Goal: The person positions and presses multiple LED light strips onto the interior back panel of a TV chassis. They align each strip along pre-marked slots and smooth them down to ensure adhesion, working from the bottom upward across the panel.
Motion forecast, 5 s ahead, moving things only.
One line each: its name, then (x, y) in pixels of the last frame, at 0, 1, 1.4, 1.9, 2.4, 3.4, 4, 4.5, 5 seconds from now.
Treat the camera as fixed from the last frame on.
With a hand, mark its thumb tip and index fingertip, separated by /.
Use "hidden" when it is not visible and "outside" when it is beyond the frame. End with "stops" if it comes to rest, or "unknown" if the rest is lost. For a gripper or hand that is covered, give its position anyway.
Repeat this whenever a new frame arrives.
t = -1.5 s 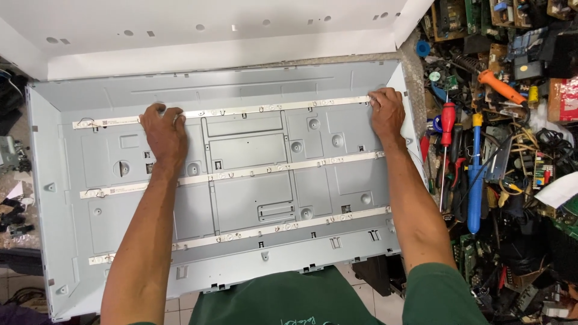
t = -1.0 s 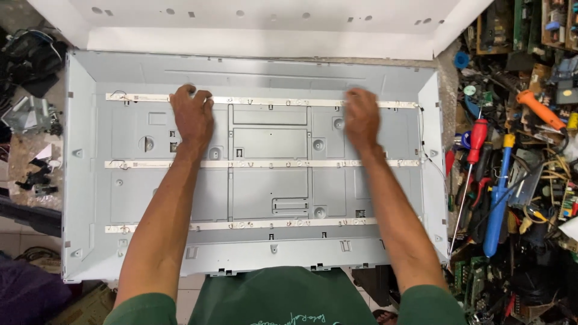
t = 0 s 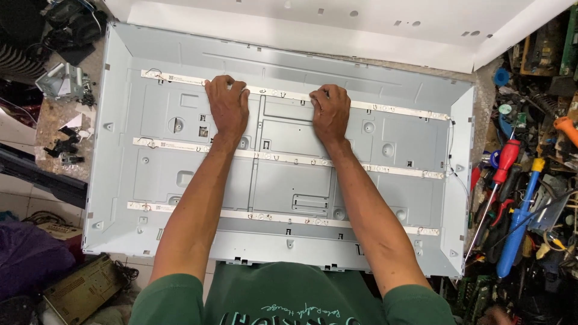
left hand: (247, 90)/(244, 86) (245, 92)/(243, 88) (245, 92)/(243, 89) (245, 94)/(244, 89) (244, 99)/(243, 87) (232, 99)/(211, 83) (229, 99)/(209, 84) stops
right hand: (313, 98)/(311, 97) (308, 98)/(307, 98) (309, 99)/(307, 98) (310, 98)/(308, 100) (311, 101)/(308, 97) (311, 105)/(309, 99) (312, 106)/(311, 96) (346, 113)/(375, 92) (358, 121)/(387, 98)

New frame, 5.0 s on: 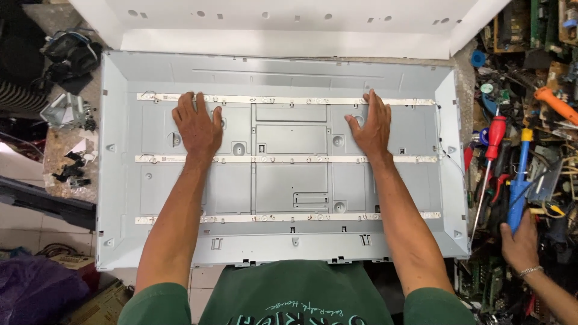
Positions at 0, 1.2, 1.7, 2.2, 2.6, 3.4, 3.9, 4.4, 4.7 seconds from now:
left hand: (218, 108)/(201, 95) (267, 111)/(259, 98) (269, 114)/(262, 101) (267, 114)/(261, 100) (266, 114)/(260, 100) (274, 115)/(262, 100) (272, 115)/(261, 101) (272, 114)/(260, 99) (270, 113)/(256, 100)
right hand: (346, 115)/(371, 90) (345, 114)/(367, 90) (347, 115)/(368, 91) (395, 121)/(435, 97) (392, 115)/(430, 91) (362, 115)/(388, 88) (366, 118)/(398, 89) (366, 121)/(396, 93) (368, 120)/(397, 95)

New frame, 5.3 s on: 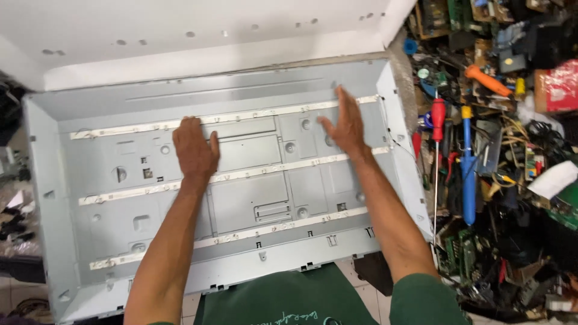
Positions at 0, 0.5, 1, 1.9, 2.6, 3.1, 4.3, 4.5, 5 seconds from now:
left hand: (215, 132)/(200, 122) (217, 133)/(200, 122) (194, 138)/(179, 126) (155, 138)/(130, 127) (154, 137)/(128, 127) (155, 137)/(129, 127) (155, 138)/(133, 128) (158, 135)/(136, 127) (213, 134)/(195, 120)
right hand: (318, 117)/(338, 87) (264, 131)/(274, 103) stops

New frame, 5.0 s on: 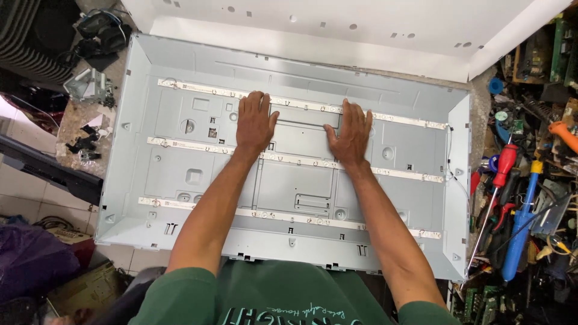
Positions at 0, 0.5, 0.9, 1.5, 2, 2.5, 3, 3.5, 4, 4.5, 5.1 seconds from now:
left hand: (279, 113)/(268, 96) (279, 110)/(265, 98) (277, 112)/(265, 98) (277, 109)/(268, 94) (277, 107)/(268, 96) (291, 104)/(289, 99) (289, 103)/(286, 98) (207, 94)/(185, 81) (223, 88)/(172, 71) (267, 103)/(257, 88) (264, 94)/(248, 82)
right hand: (325, 124)/(344, 101) (295, 121)/(307, 99) (402, 130)/(429, 123) (426, 134)/(461, 122) (431, 133)/(460, 120) (337, 113)/(342, 107) (307, 104)/(311, 104) stops

